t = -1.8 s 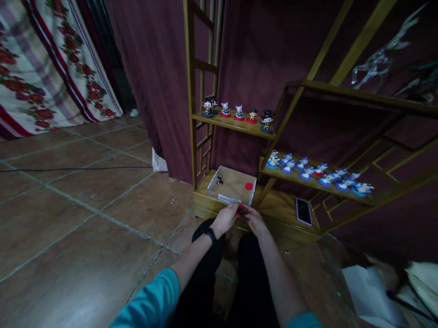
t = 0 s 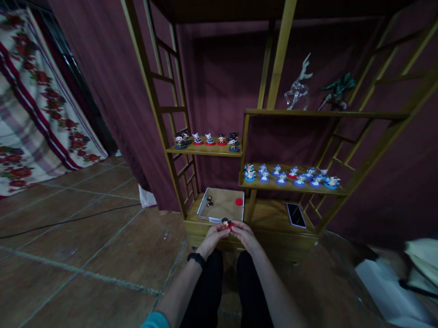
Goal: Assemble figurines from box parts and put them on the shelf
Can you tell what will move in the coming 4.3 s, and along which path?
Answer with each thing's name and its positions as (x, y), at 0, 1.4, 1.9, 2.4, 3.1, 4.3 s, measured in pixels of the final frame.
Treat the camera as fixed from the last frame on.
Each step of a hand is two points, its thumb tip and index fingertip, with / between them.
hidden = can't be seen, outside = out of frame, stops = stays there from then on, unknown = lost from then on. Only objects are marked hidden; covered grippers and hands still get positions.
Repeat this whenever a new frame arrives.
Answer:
small black-haired figurine with red base: (227, 224) hidden (193, 141) stops
round red base: (239, 201) (239, 201) (239, 201) (239, 201) (239, 201) (229, 202)
right hand: (233, 228)/(232, 223) (237, 226)/(234, 223) (238, 226)/(234, 223) (238, 226)/(236, 224) (229, 211)/(228, 211) (231, 200)/(229, 201)

